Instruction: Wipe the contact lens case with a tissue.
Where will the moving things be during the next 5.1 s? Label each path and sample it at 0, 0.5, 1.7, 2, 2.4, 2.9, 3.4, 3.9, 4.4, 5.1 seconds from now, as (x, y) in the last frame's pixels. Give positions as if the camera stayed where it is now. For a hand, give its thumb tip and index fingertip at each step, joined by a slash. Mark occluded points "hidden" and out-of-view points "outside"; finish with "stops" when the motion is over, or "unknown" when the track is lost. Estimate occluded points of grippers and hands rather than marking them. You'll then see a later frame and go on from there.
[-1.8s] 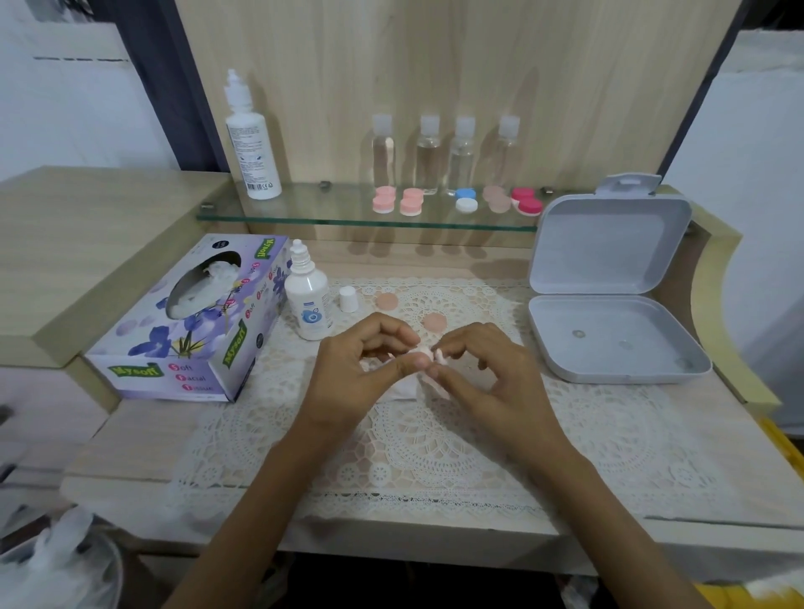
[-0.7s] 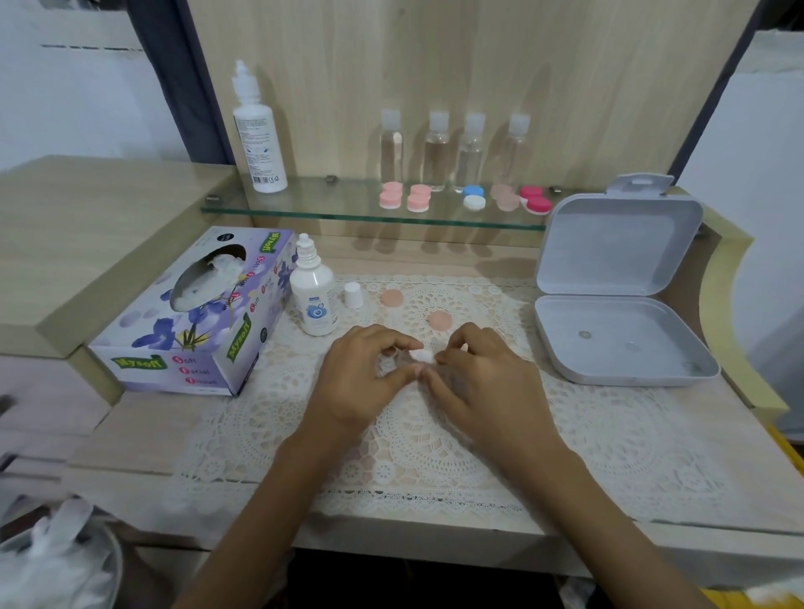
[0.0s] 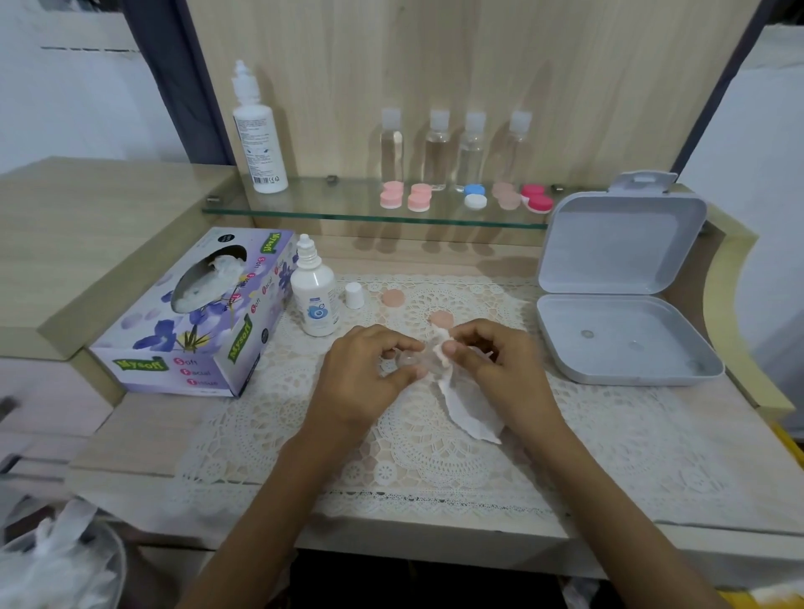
white tissue: (465, 402) (453, 417) (450, 402) (456, 408) (462, 402) (472, 379) (461, 378) (326, 406) outside outside
left hand: (428, 368)/(424, 344) (427, 369)/(423, 344) (426, 368)/(424, 344) (432, 367)/(425, 343) (429, 366)/(424, 343) (427, 367)/(425, 347) (414, 365)/(414, 335) (288, 407)/(297, 388) outside outside
right hand: (443, 343)/(442, 341) (430, 366)/(432, 353) (435, 352)/(433, 354) (433, 357)/(434, 355) (428, 360)/(431, 356) (446, 338)/(449, 340) (440, 340)/(455, 329) (323, 371)/(319, 353) outside (54, 607)/outside

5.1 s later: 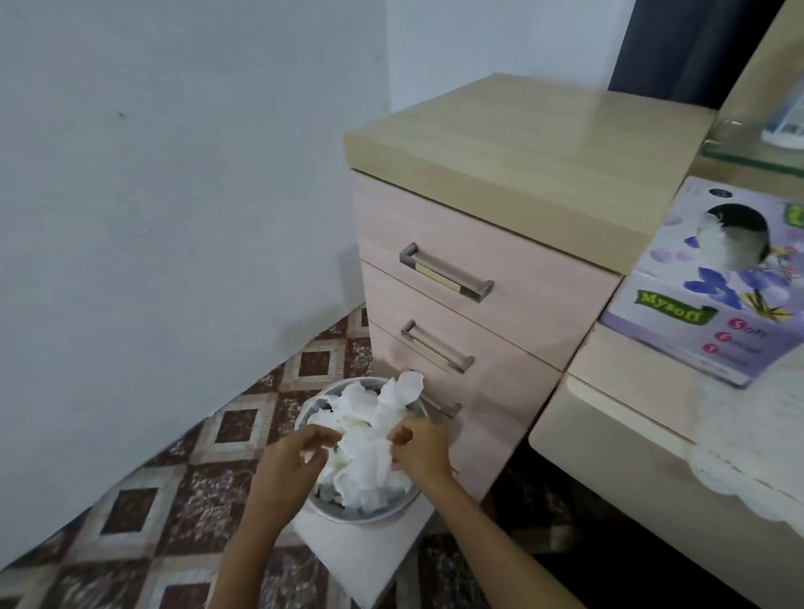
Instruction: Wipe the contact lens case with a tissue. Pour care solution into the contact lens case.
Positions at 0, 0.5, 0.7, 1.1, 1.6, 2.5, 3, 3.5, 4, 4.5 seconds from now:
left hand: (322, 454)/(344, 442) (331, 471)/(346, 457) (346, 466)/(359, 453) (386, 433)/(403, 427) outside outside outside outside outside outside
right hand: (397, 448)/(388, 443) (399, 444)/(396, 437) (410, 447)/(401, 436) (414, 437)/(411, 420) outside outside outside outside outside outside

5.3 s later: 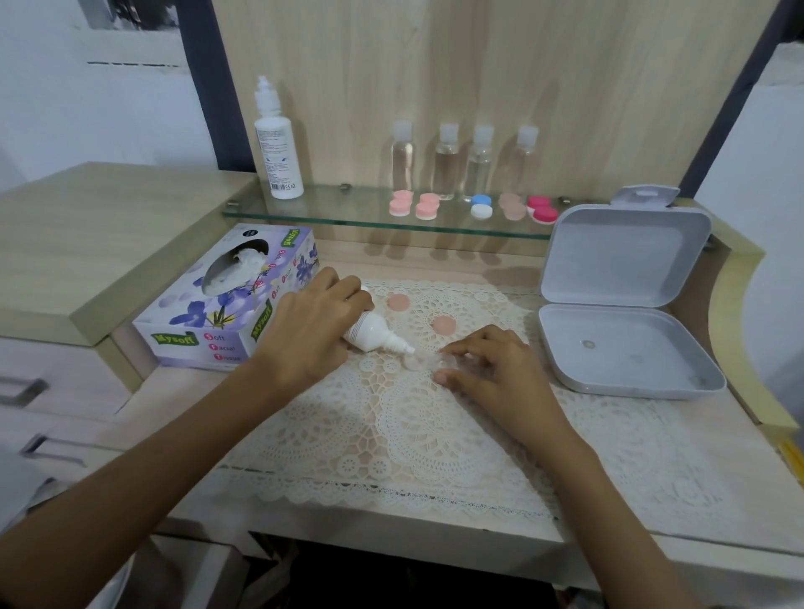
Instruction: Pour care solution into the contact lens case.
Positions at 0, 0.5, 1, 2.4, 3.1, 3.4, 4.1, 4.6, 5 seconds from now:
peach lens case cap: (398, 301) (398, 301) (398, 301) (398, 301) (398, 301) (398, 301) (398, 301) (397, 317) (396, 331)
small white care solution bottle: (366, 330) (365, 330) (381, 326) (397, 328) (397, 328) (371, 313) (315, 303) stops
left hand: (334, 354)/(359, 316) (335, 351)/(358, 313) (362, 350)/(377, 306) (375, 338)/(390, 310) (384, 342)/(392, 308) (379, 336)/(364, 295) (337, 318)/(282, 256) (391, 321)/(408, 290) (394, 328)/(400, 327)

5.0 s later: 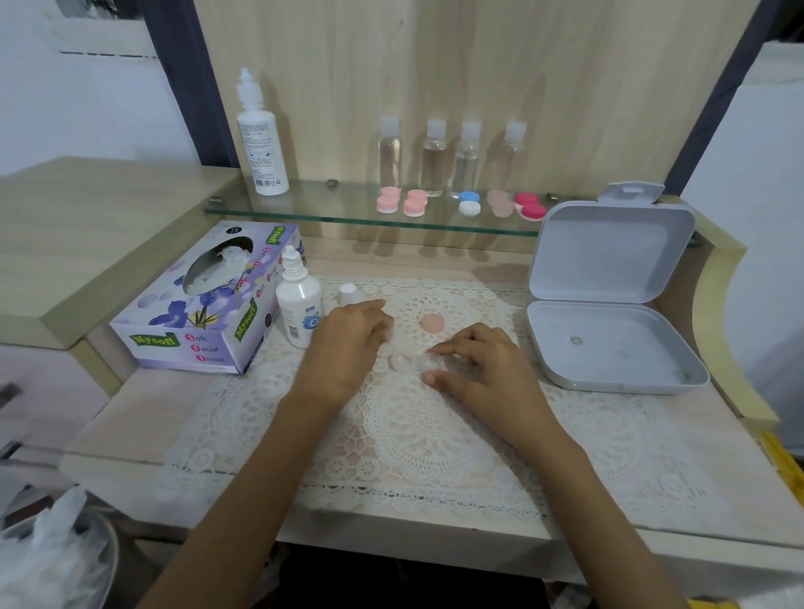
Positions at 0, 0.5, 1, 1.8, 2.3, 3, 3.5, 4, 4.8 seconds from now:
peach lens case cap: (384, 329) (401, 349) (402, 358) stops
left hand: (382, 326)/(388, 326) (413, 351)/(413, 334) (408, 361)/(417, 347) (416, 373)/(410, 347) (404, 373)/(422, 344) (408, 374)/(415, 349) (415, 373)/(414, 347) (424, 375)/(413, 344) (415, 374)/(411, 346)

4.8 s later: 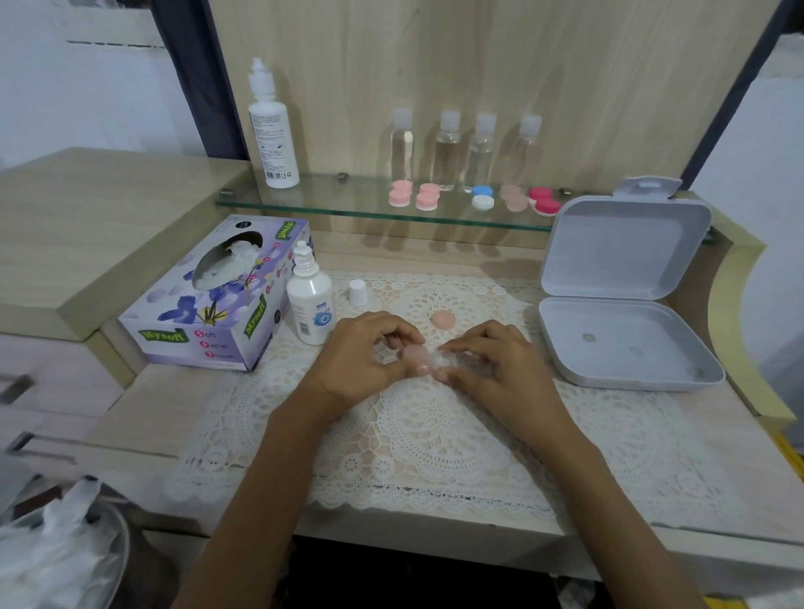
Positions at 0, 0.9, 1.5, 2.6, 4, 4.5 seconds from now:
peach lens case cap: (443, 319) (444, 320) (450, 333) (445, 355) stops
right hand: (434, 368)/(439, 341) (473, 337)/(449, 306) (460, 336)/(443, 314) (430, 371)/(437, 341) (426, 373)/(445, 350) (430, 370)/(443, 350)

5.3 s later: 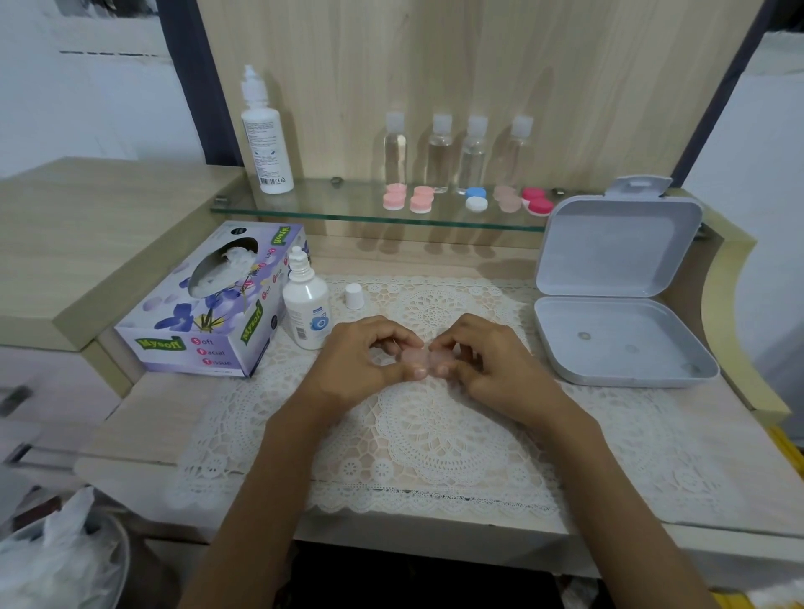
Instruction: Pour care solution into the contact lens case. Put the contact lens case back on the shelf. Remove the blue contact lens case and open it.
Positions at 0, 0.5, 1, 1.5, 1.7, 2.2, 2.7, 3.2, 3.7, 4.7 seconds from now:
clear contact lens case base: (427, 363) (427, 363) (428, 364) (429, 353) (432, 348) (448, 276) (446, 199) stops
peach lens case cap: (415, 357) (413, 357) (414, 359) (418, 343) (423, 337) (443, 266) (445, 190) stops
peach lens case cap: (440, 359) (441, 358) (441, 360) (442, 356) (442, 352) (453, 281) (451, 255) (450, 229) (448, 205) (448, 205)
blue and white contact lens case: (476, 198) (476, 198) (476, 198) (476, 198) (476, 198) (476, 198) (473, 199) (470, 200) (467, 201) (428, 334)
left hand: (427, 375)/(424, 345) (427, 374)/(423, 345) (426, 373)/(423, 343) (427, 354)/(415, 320) (417, 345)/(403, 304) (413, 342)/(402, 302) (413, 342)/(402, 304) (414, 341)/(402, 303) (414, 342)/(402, 304) (420, 348)/(404, 293)
right hand: (435, 364)/(429, 351) (431, 371)/(429, 349) (429, 369)/(434, 355) (430, 366)/(437, 351) (430, 360)/(441, 347) (434, 287)/(454, 281) (434, 202)/(460, 205) (432, 199)/(465, 192) (455, 204)/(479, 204) (443, 338)/(431, 327)

